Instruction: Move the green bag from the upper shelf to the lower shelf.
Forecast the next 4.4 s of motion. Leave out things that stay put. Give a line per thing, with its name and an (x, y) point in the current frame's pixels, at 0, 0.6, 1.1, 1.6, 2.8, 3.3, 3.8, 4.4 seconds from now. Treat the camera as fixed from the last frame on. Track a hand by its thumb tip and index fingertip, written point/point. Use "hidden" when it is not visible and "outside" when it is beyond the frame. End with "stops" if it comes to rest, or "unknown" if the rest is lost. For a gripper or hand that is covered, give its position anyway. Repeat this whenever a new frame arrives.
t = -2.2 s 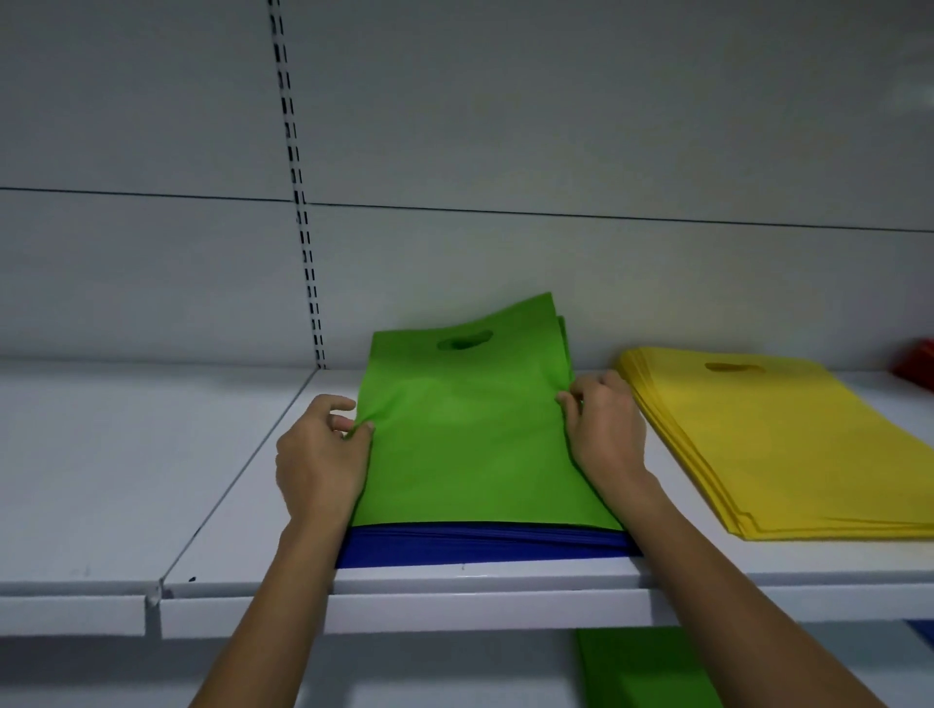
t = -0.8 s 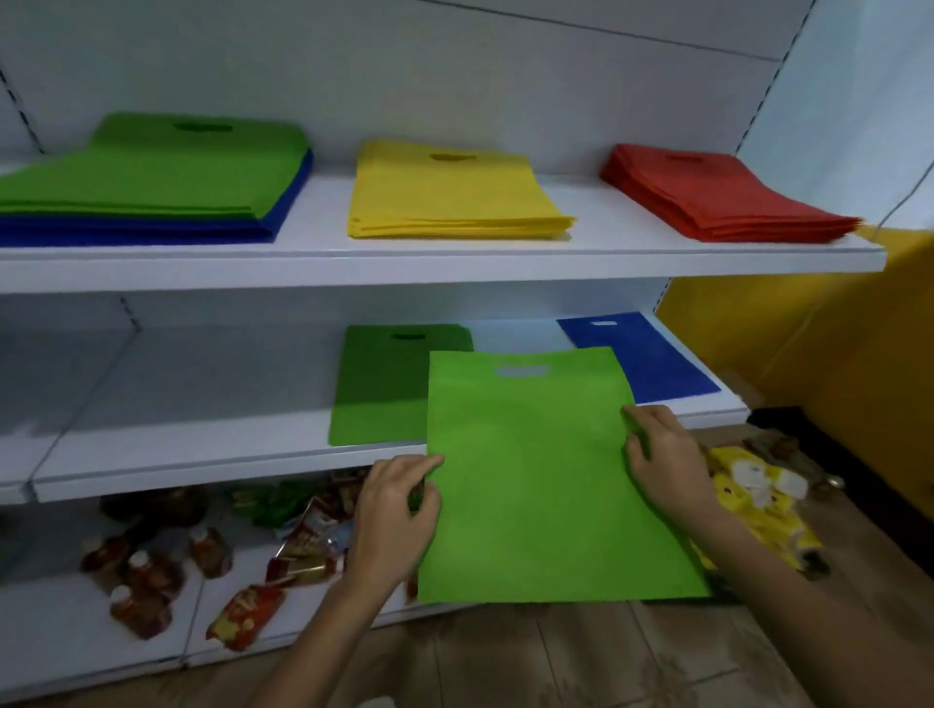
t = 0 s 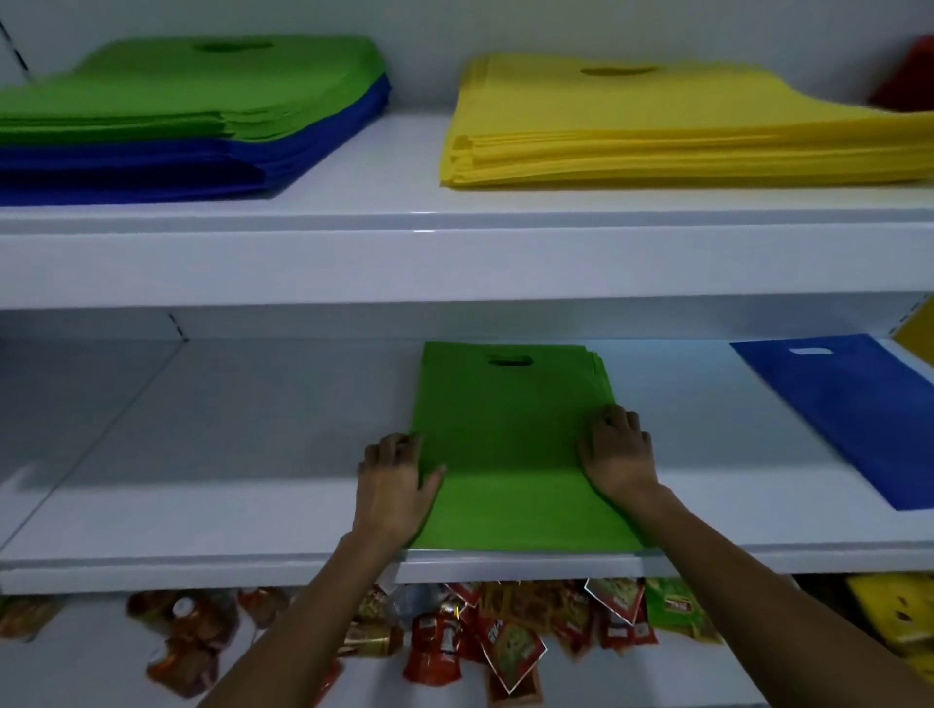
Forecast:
green bag with cut-out handle: (517, 441) (507, 464) (507, 464) (507, 464) (507, 464) (507, 464) (507, 464) hidden
green bag with cut-out handle: (190, 83) (190, 83) (190, 83) (192, 118) (151, 54) (506, 195) outside (534, 491)
left hand: (440, 458)/(417, 427) (469, 550)/(473, 454) outside outside outside outside/(77, 115) outside (406, 530)/(420, 483)
right hand: (583, 432)/(595, 420) (851, 472)/(852, 368) outside (276, 17)/(329, 35) outside outside unknown

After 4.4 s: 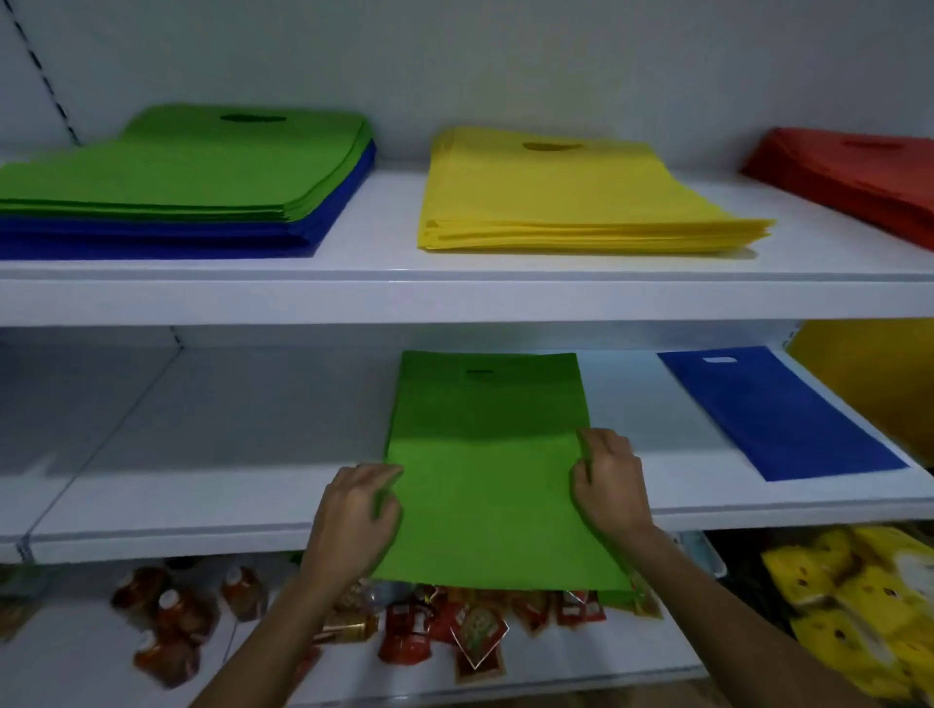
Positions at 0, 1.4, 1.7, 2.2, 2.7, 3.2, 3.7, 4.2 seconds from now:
green bag with cut-out handle: (489, 467) (449, 431) stops
green bag with cut-out handle: (204, 161) (204, 161) (204, 161) (186, 170) (170, 154) (166, 127) (264, 111) (875, 489)
left hand: (388, 493)/(399, 459) (171, 326)/(207, 293) (50, 148)/(73, 114) (36, 163)/(32, 140) (2, 132)/outside outside/(7, 104) (25, 87)/(66, 64) (591, 461)/(637, 407)
right hand: (590, 473)/(585, 443) (571, 175)/(569, 120) (375, 94)/(387, 67) (316, 158)/(343, 165) (323, 144)/(325, 154) (322, 132)/(309, 91) (443, 58)/(450, 8) outside

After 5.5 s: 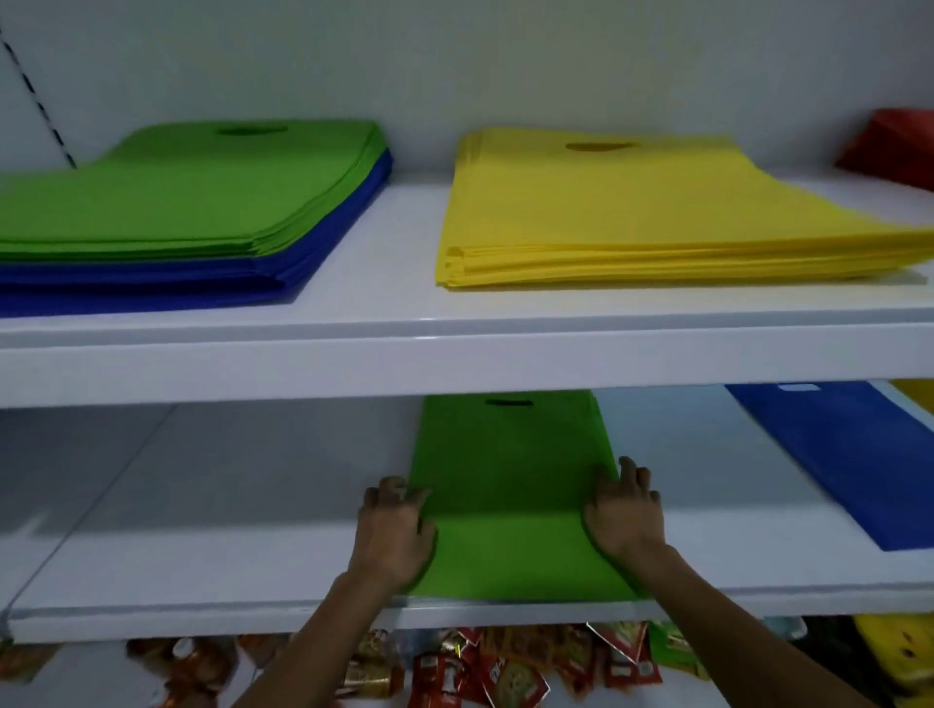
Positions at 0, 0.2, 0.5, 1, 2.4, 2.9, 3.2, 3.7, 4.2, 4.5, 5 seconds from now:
green bag with cut-out handle: (197, 182) (197, 182) (197, 182) (197, 182) (200, 170) (270, 173) (600, 385) outside (528, 515) (512, 488) (510, 490)
left hand: (427, 507)/(429, 470) (432, 498)/(443, 456) (420, 573)/(441, 491) outside outside outside (165, 415)/(264, 354) outside (429, 553)/(428, 508) (418, 537)/(421, 514) (453, 544)/(464, 475)
right hand: (600, 504)/(604, 487) (631, 496)/(631, 465) (757, 479)/(749, 414) (489, 82)/(497, 16) (298, 118)/(282, 27) (416, 116)/(430, 22) outside outside (615, 511)/(631, 457) (579, 473)/(589, 451) (719, 492)/(716, 438)

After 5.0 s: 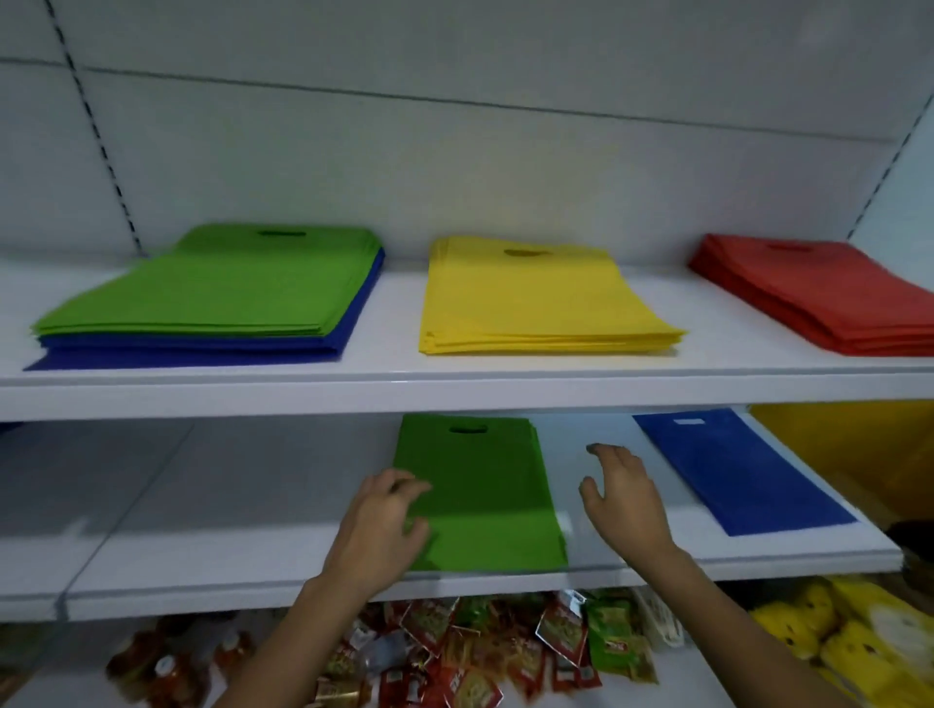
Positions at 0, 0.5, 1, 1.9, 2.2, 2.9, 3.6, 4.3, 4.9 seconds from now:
green bag with cut-out handle: (241, 276) (241, 276) (241, 276) (269, 292) (267, 278) (412, 318) (775, 692) (475, 495) (471, 489)
left hand: (424, 509)/(432, 468) (337, 368)/(349, 336) (113, 261)/(119, 244) (116, 268)/(105, 246) (102, 266)/(109, 245) (230, 314)/(238, 273) (608, 706)/(607, 625) (416, 509)/(402, 478) (430, 503)/(431, 466)
right hand: (591, 477)/(592, 445) (551, 296)/(554, 258) (342, 257)/(359, 249) (349, 260)/(346, 267) (344, 256)/(335, 234) (515, 281)/(525, 237) outside (531, 496)/(542, 462) (587, 482)/(595, 450)

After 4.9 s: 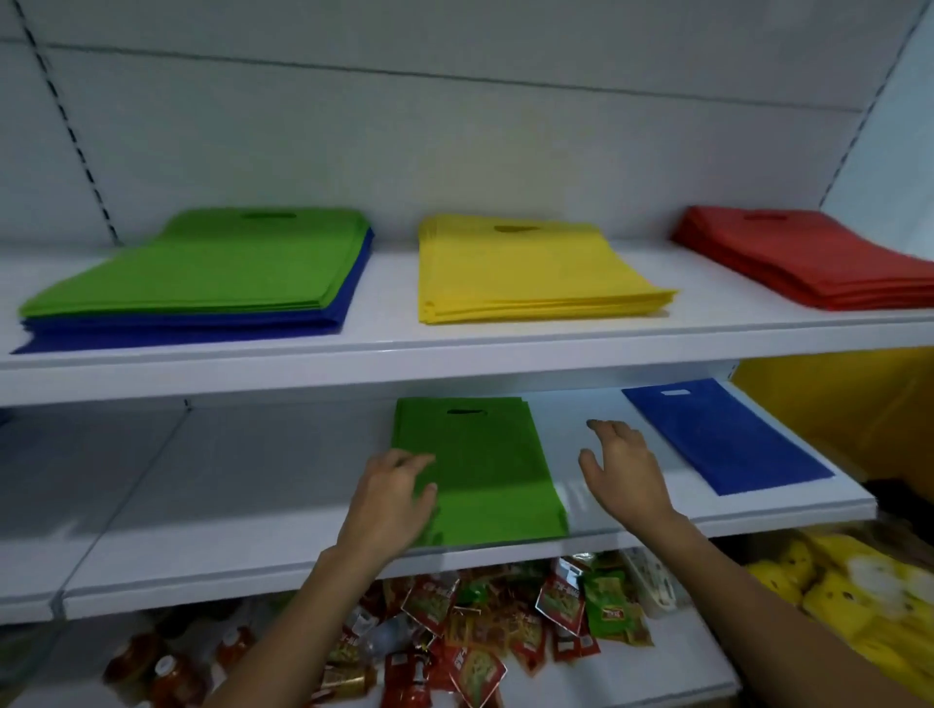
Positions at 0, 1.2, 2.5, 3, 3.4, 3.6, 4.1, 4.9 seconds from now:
green bag with cut-out handle: (233, 260) (259, 282) (250, 258) (530, 403) outside (682, 645) (471, 479) (446, 466)
left hand: (436, 473)/(435, 438) (123, 261)/(123, 245) (71, 254)/(102, 225) (361, 401)/(383, 366) (636, 655)/(653, 589) (531, 613)/(544, 559) (404, 494)/(403, 461) (413, 467)/(428, 430)
right hand: (587, 446)/(593, 416) (324, 244)/(357, 252) (337, 207)/(336, 165) (684, 385)/(689, 337) outside (821, 636)/(818, 569) (523, 468)/(532, 430) (588, 441)/(588, 398)

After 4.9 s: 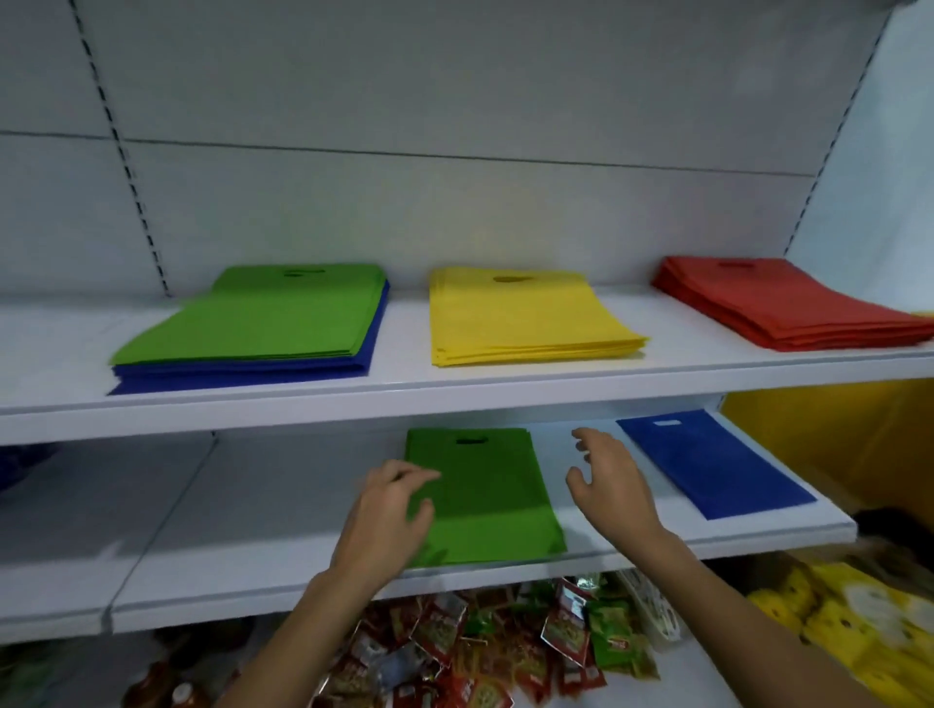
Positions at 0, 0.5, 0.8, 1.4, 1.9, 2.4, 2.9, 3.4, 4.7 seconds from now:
green bag with cut-out handle: (277, 311) (277, 311) (277, 311) (273, 306) (268, 294) (412, 297) (727, 550) (579, 560) (474, 495)
left hand: (428, 488)/(440, 456) (304, 359)/(315, 334) (192, 312)/(202, 292) (169, 315)/(177, 289) (157, 316)/(185, 283) (291, 301)/(302, 269) (571, 529)/(586, 498) (486, 553)/(496, 525) (421, 456)/(429, 421)
right hand: (576, 465)/(576, 428) (475, 319)/(476, 281) (397, 286)/(387, 253) (358, 293)/(373, 293) (368, 266)/(371, 264) (531, 261)/(538, 243) (884, 521)/(879, 476) (671, 537)/(671, 502) (587, 414)/(586, 380)

